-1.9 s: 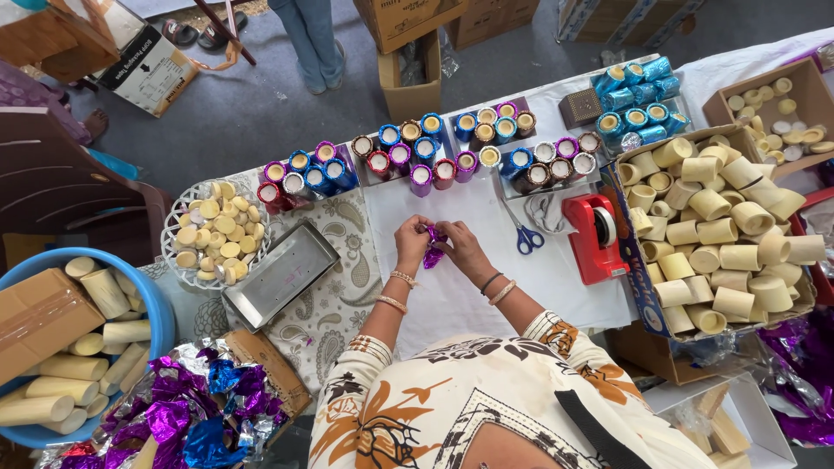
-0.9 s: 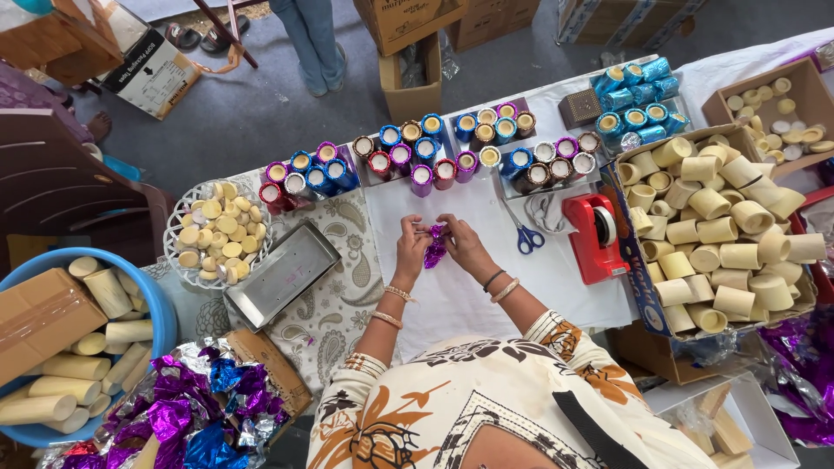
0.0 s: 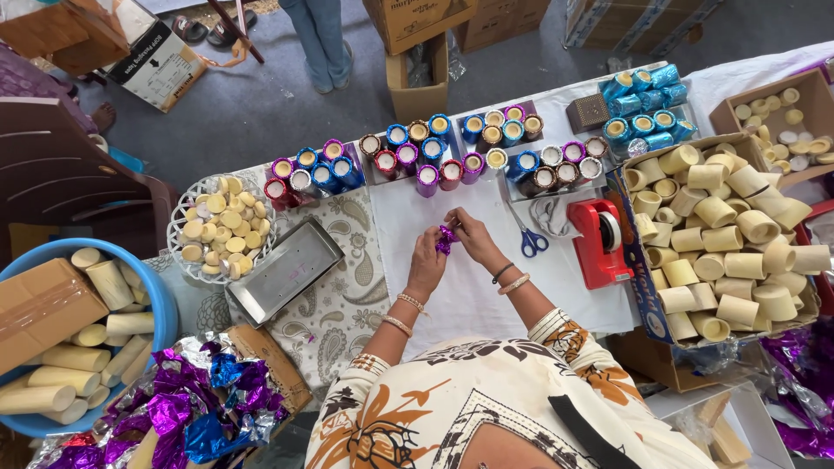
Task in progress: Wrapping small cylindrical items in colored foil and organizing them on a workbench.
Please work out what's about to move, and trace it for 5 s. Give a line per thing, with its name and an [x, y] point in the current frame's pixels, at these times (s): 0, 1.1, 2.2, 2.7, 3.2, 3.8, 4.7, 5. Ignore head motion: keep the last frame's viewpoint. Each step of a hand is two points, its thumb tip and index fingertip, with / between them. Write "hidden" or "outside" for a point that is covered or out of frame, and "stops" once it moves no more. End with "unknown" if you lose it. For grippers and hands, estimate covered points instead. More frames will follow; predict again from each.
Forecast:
right hand: [455, 228]/[448, 219] [447, 235]/[443, 226] [444, 234]/[440, 222] [446, 235]/[444, 228] [456, 247]/[440, 236] [456, 252]/[442, 237] [453, 244]/[451, 237] [452, 247]/[447, 242]

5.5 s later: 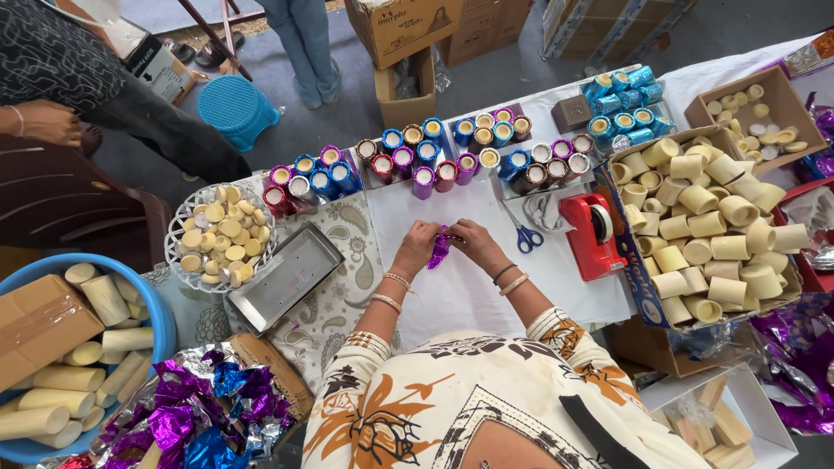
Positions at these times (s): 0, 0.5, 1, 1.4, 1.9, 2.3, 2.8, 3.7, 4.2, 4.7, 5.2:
left hand: [437, 235]/[440, 229] [437, 235]/[441, 229] [436, 242]/[442, 236] [439, 246]/[444, 236] [436, 252]/[443, 230] [433, 254]/[439, 230] [435, 255]/[446, 233] [439, 248]/[443, 230] [443, 241]/[436, 224] stops
right hand: [447, 241]/[446, 232] [448, 244]/[447, 239] [450, 245]/[446, 235] [451, 242]/[449, 235] [451, 241]/[453, 235] [451, 240]/[450, 234] [462, 227]/[458, 223] [446, 230]/[444, 222] [448, 227]/[443, 222] [444, 234]/[440, 221] [444, 234]/[440, 225]

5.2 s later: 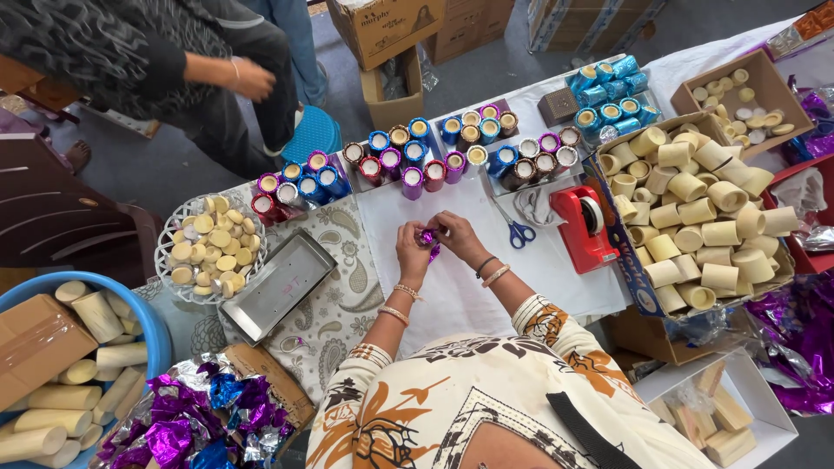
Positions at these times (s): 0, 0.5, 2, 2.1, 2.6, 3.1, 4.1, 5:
left hand: [432, 238]/[423, 226] [427, 237]/[422, 222] [428, 238]/[426, 235] [427, 239]/[424, 236] [428, 242]/[429, 237] [418, 249]/[425, 230] [420, 259]/[427, 235] [418, 261]/[424, 237]
right hand: [434, 234]/[430, 226] [432, 236]/[425, 226] [435, 239]/[430, 228] [435, 239]/[430, 229] [440, 240]/[434, 232] [446, 247]/[432, 236] [494, 255]/[490, 245] [593, 249]/[598, 247]

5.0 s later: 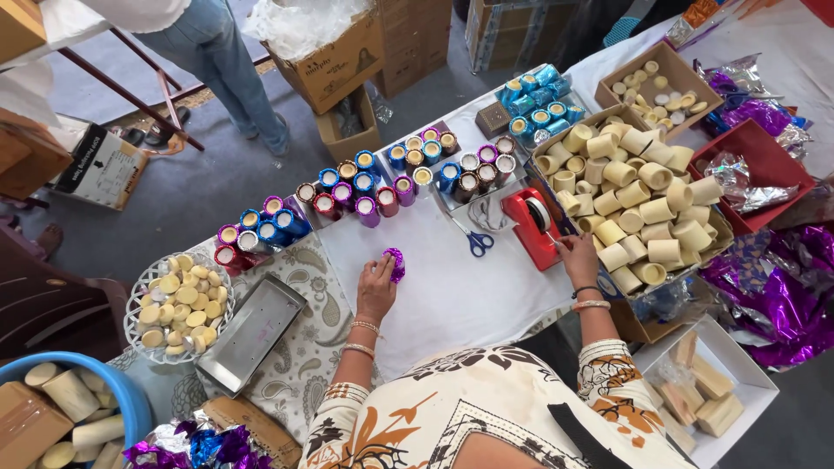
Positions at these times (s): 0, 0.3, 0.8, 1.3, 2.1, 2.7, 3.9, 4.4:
piece of clear tape: [553, 240] [555, 241] [558, 248] [561, 256] [402, 255] hidden hidden hidden
right hand: [555, 242]/[560, 240] [555, 244]/[561, 243] [559, 249]/[560, 248] [561, 257]/[562, 256] [404, 255]/[405, 255] [395, 254]/[396, 254] [400, 259]/[400, 249] [410, 256]/[407, 254]

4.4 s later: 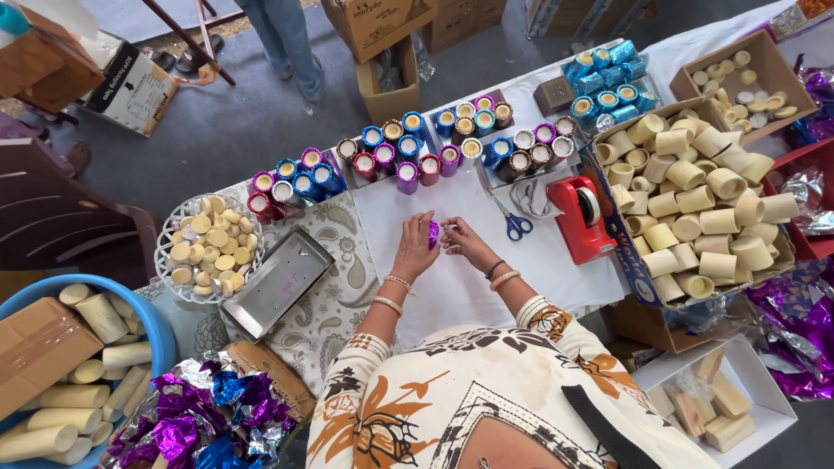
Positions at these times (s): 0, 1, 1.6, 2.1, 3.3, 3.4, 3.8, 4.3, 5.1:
left hand: [436, 246]/[432, 211] [432, 258]/[430, 231] [425, 261]/[417, 231] [430, 255]/[417, 240] [438, 247]/[438, 237] [439, 245]/[438, 237] [421, 242]/[418, 218] [428, 243]/[438, 227] [427, 245]/[442, 230]
right hand: [445, 230]/[441, 226] [436, 252]/[437, 220] [435, 258]/[433, 232] [441, 237]/[438, 218] [452, 244]/[456, 235] [451, 244]/[455, 236] [449, 246]/[457, 238] [448, 245]/[456, 234] [450, 251]/[448, 240]

